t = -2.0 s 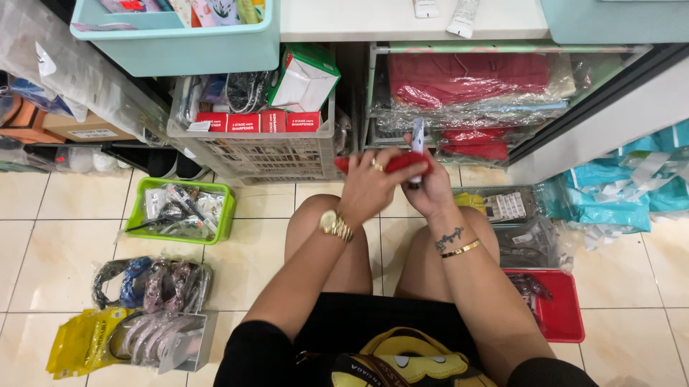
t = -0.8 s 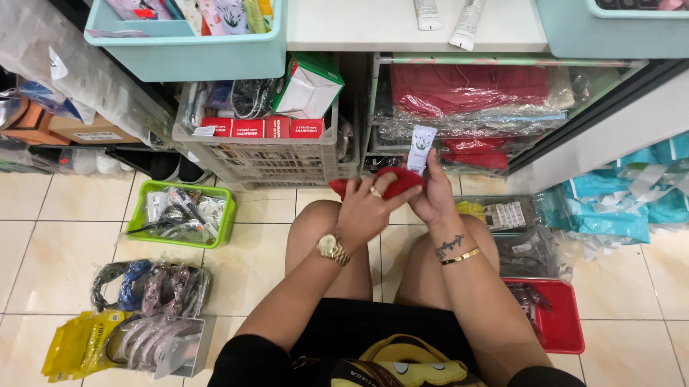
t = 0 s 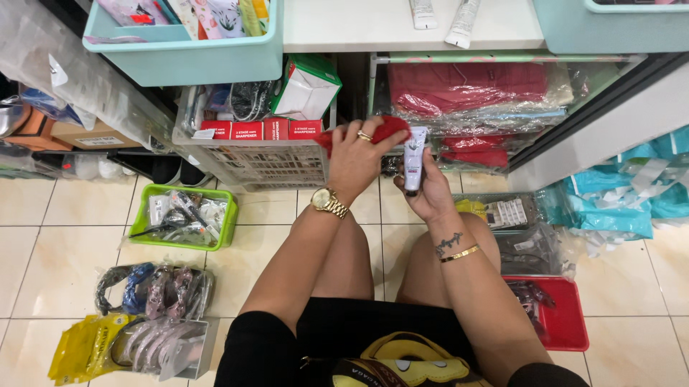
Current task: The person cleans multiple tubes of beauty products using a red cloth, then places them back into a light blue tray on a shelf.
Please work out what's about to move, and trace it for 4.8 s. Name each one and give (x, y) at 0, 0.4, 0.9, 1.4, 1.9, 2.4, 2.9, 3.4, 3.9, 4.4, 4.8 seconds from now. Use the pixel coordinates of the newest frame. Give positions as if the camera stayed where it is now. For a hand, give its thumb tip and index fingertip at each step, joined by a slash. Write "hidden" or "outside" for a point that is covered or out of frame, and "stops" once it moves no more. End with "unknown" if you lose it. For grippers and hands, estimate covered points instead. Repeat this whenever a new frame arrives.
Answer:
red cloth: (379, 131) (400, 145) (384, 173) (370, 168) (399, 142) (401, 184) (362, 157) (391, 172) (399, 147) (380, 169) (394, 145)
lavender cream tube: (415, 158) (415, 163) (422, 155) (426, 156) (418, 173) (423, 157) (424, 160) (415, 147) (412, 164) (415, 156) (413, 169)
left hand: (383, 144)/(405, 134) (399, 162)/(421, 150) (385, 192)/(405, 188) (369, 188)/(393, 176) (398, 155)/(425, 146) (397, 201)/(416, 200) (361, 171)/(369, 142) (392, 185)/(414, 176) (401, 162)/(422, 147) (379, 191)/(401, 179) (390, 158)/(418, 149)
right hand: (429, 147)/(409, 150) (430, 142)/(407, 147) (435, 143)/(414, 150) (439, 144)/(417, 143) (428, 148)/(413, 153) (428, 150)/(414, 144) (441, 144)/(427, 144) (434, 148)/(411, 149) (440, 147)/(414, 147) (426, 148)/(411, 150) (424, 149)/(414, 142)

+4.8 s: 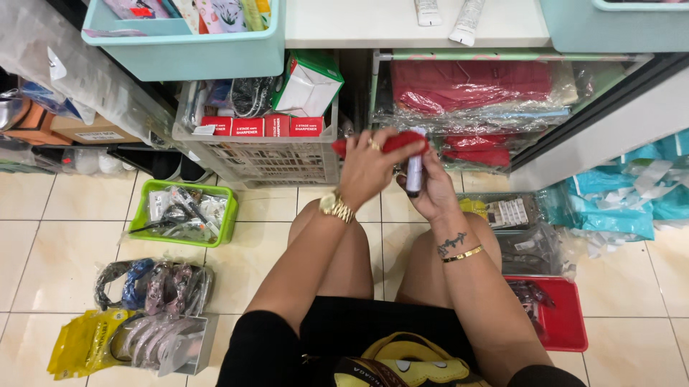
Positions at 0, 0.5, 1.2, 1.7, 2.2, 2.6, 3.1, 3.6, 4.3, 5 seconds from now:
red cloth: (396, 143) (404, 174) (401, 173) (403, 140) (382, 182) (381, 179) (381, 179) (377, 181) (383, 180) (385, 179)
lavender cream tube: (415, 167) (423, 148) (420, 146) (418, 164) (422, 149) (383, 98) outside (244, 5) (247, 13) (247, 13)
left hand: (392, 156)/(420, 147) (396, 193)/(420, 186) (398, 189)/(420, 182) (404, 156)/(428, 146) (385, 197)/(407, 187) (385, 193)/(403, 183) (380, 196)/(402, 183) (381, 196)/(402, 183) (380, 199)/(405, 184) (386, 196)/(406, 182)
right hand: (426, 147)/(416, 139) (431, 146)/(424, 140) (434, 144)/(410, 140) (433, 139)/(412, 141) (420, 143)/(418, 140) (379, 100)/(386, 79) outside outside outside (488, 35)/(469, 15)

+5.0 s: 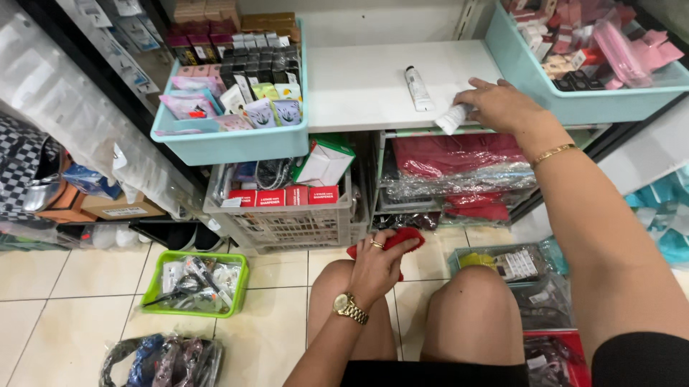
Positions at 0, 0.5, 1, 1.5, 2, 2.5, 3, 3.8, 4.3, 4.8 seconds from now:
red cloth: (398, 240) (396, 240) (399, 209) (412, 231) (420, 217) (390, 230) (410, 205) (392, 227) (407, 201) (413, 233)
white tube with orange figure: (454, 116) (436, 171) (424, 213) (424, 210) (427, 202) (425, 215) (426, 231) (431, 218) (426, 224) (426, 208)
left hand: (401, 255)/(418, 241) (398, 254)/(414, 236) (400, 225)/(408, 202) (414, 245)/(433, 235) (422, 235)/(433, 230) (392, 249)/(408, 245) (408, 221)/(433, 207) (391, 248)/(411, 231) (405, 217)/(428, 205) (414, 247)/(435, 235)
right hand: (472, 117)/(454, 103) (441, 188)/(427, 181) (431, 221)/(421, 215) (457, 214)/(427, 216) (481, 217)/(431, 219) (430, 222)/(423, 212) (431, 223)/(422, 220) (438, 215)/(424, 215) stops

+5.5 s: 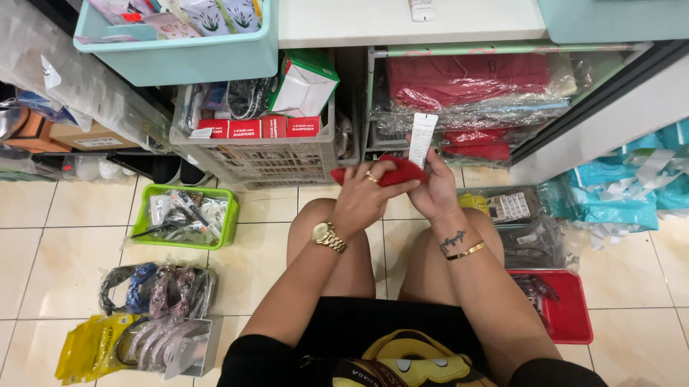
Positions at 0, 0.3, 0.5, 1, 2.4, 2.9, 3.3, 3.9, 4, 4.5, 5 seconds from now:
red cloth: (396, 172) (371, 158) (392, 169) (382, 162) (382, 110) (389, 145) (392, 146) (393, 165) (397, 166) (403, 155) (391, 162)
white tube with orange figure: (421, 140) (421, 145) (419, 139) (409, 150) (404, 140) (407, 127) (412, 127) (418, 139) (416, 137) (420, 133) (416, 141)
left hand: (390, 188)/(415, 182) (369, 178)/(392, 164) (389, 185)/(414, 174) (393, 122)/(391, 107) (389, 116)/(386, 86) (389, 161)/(406, 147) (391, 161)/(409, 149) (390, 178)/(410, 165) (395, 178)/(417, 170) (402, 169)/(422, 162) (390, 178)/(408, 167)
right hand: (430, 146)/(408, 141) (437, 144)/(411, 145) (432, 143)/(407, 150) (420, 148)/(412, 149) (405, 156)/(405, 141) (413, 158)/(412, 138) (414, 157)/(413, 138) (423, 151)/(413, 139) (424, 152)/(416, 143) (432, 149)/(419, 147) (429, 144)/(413, 148)

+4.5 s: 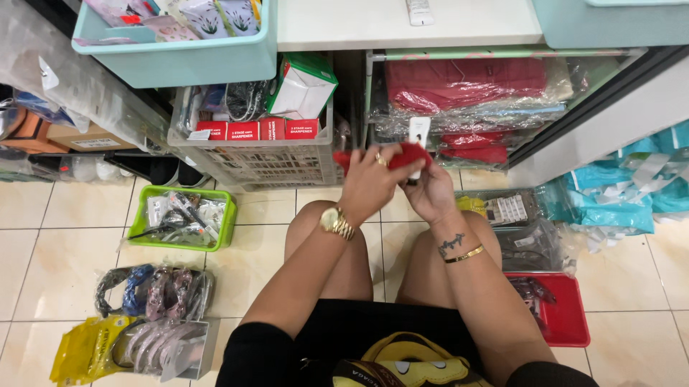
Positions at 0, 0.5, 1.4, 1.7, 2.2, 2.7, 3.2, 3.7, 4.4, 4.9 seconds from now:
red cloth: (401, 157) (388, 163) (386, 170) (396, 174) (398, 132) (366, 167) (363, 177) (365, 174) (361, 189) (362, 177)
white tube with orange figure: (418, 135) (413, 143) (421, 147) (420, 143) (417, 164) (418, 143) (323, 58) outside (143, 14) outside
left hand: (400, 171)/(419, 163) (387, 179)/(405, 169) (383, 185)/(403, 182) (391, 187)/(409, 180) (395, 146)/(422, 136) (373, 183)/(392, 166) (361, 167)/(367, 145) (361, 167)/(368, 146) (358, 170)/(365, 154) (361, 170)/(368, 149)
right hand: (429, 151)/(416, 149) (427, 146)/(410, 150) (433, 146)/(415, 146) (429, 148)/(411, 144) (426, 151)/(409, 148) (426, 144)/(416, 141) (338, 66)/(348, 37) outside outside outside

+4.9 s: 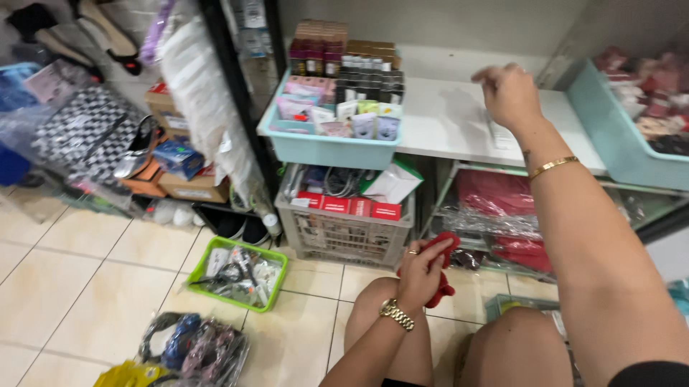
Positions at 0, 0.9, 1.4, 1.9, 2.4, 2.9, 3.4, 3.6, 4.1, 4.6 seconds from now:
red cloth: (439, 263) (449, 262) (443, 258) (468, 232) (465, 234) (469, 261) (471, 269) (473, 236) (468, 274) (470, 271)
white tube with orange figure: (501, 133) (487, 146) (492, 213) (477, 244) (475, 250) (478, 240) (481, 245) (476, 265) (481, 247) (484, 244)
left hand: (439, 257)/(448, 239) (446, 259)/(458, 241) (441, 249)/(443, 232) (470, 248)/(485, 231) (467, 248)/(486, 242) (467, 274)/(486, 272) (467, 282)/(487, 279) (468, 249)/(493, 244) (463, 288)/(483, 288) (468, 285)/(492, 278)
right hand: (486, 78)/(473, 73) (498, 154)/(493, 138) (499, 216)/(479, 214) (487, 245)/(473, 239) (486, 250)/(480, 245) (497, 250)/(484, 246) (488, 253)/(475, 241) (486, 256)/(476, 247) (487, 252)/(476, 241) (498, 249)/(481, 248)

